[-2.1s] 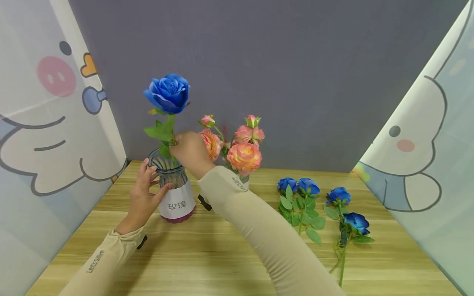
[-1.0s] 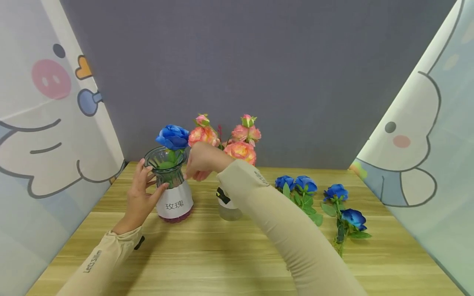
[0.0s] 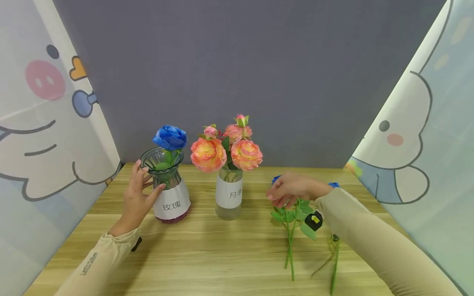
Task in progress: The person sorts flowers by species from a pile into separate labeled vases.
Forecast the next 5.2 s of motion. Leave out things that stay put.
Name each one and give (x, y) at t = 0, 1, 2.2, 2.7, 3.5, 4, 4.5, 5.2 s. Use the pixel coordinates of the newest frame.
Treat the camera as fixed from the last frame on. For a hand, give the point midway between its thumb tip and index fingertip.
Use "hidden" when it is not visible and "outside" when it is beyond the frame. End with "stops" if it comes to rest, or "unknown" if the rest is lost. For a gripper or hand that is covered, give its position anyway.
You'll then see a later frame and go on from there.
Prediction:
blue rose: (284, 215) (285, 209) (282, 194) (288, 182) (286, 168) (266, 162) (227, 152) (216, 116)
right hand: (270, 202) (291, 227) (284, 217) (281, 205) (264, 189) (237, 184) (199, 174) (189, 138)

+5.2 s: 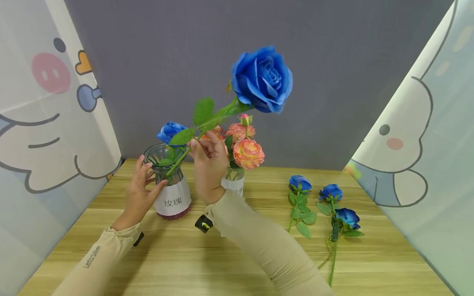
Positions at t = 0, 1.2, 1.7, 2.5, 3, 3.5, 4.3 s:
blue rose: (222, 114) (210, 90) (186, 95) (169, 125) (184, 144) stops
right hand: (194, 135) (186, 114) (175, 126) (168, 143) (177, 156) (176, 168) (228, 193)

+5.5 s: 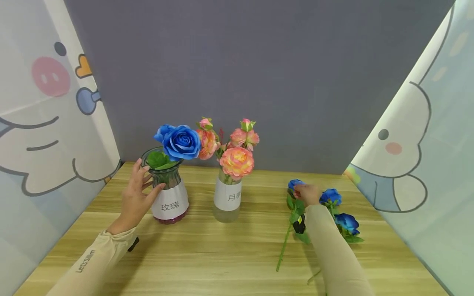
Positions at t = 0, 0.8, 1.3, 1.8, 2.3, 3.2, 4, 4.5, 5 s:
blue rose: (293, 214) (293, 212) (290, 210) (288, 211) (282, 203) (285, 187) (278, 179) hidden (251, 151)
right hand: (297, 189) (300, 201) (295, 202) (294, 201) (285, 189) (299, 170) (310, 164) (302, 157) (270, 148)

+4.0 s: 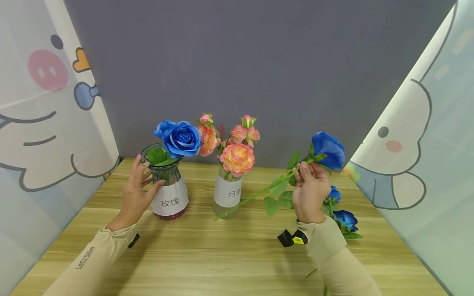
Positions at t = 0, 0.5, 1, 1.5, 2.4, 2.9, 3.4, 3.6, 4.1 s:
blue rose: (285, 178) (283, 163) (257, 152) (252, 129) (214, 122) (199, 116) (184, 129) (181, 131) (176, 131)
right hand: (310, 162) (303, 154) (272, 146) (261, 125) (221, 124) (195, 114) (181, 129) (178, 131) (172, 133)

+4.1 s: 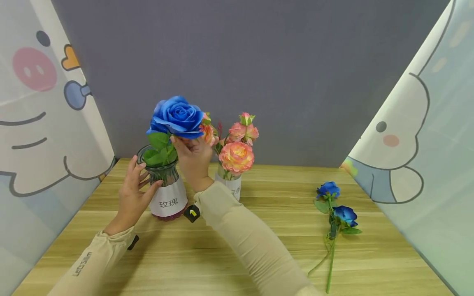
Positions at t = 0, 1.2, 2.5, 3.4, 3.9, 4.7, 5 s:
blue rose: (172, 132) (168, 137) (197, 134) stops
blue rose: (330, 204) (330, 204) (330, 204) (330, 204) (330, 204) (330, 204) (347, 206)
right hand: (168, 134) (162, 145) (179, 179) (266, 219) (310, 192) (336, 201) (338, 207)

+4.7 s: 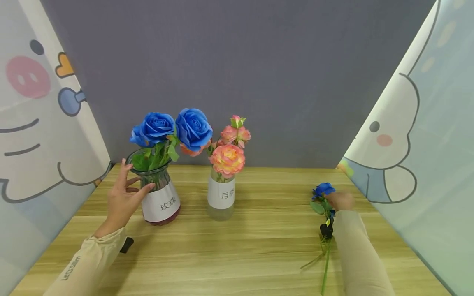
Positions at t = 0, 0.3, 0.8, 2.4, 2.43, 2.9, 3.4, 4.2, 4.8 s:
blue rose: (325, 205) (325, 206) (320, 203) (312, 180) (312, 180) (309, 175) (294, 176) (256, 178) (251, 160)
right hand: (331, 202) (333, 207) (326, 207) (339, 178) (339, 178) (343, 173) (336, 171) (315, 176) (287, 164)

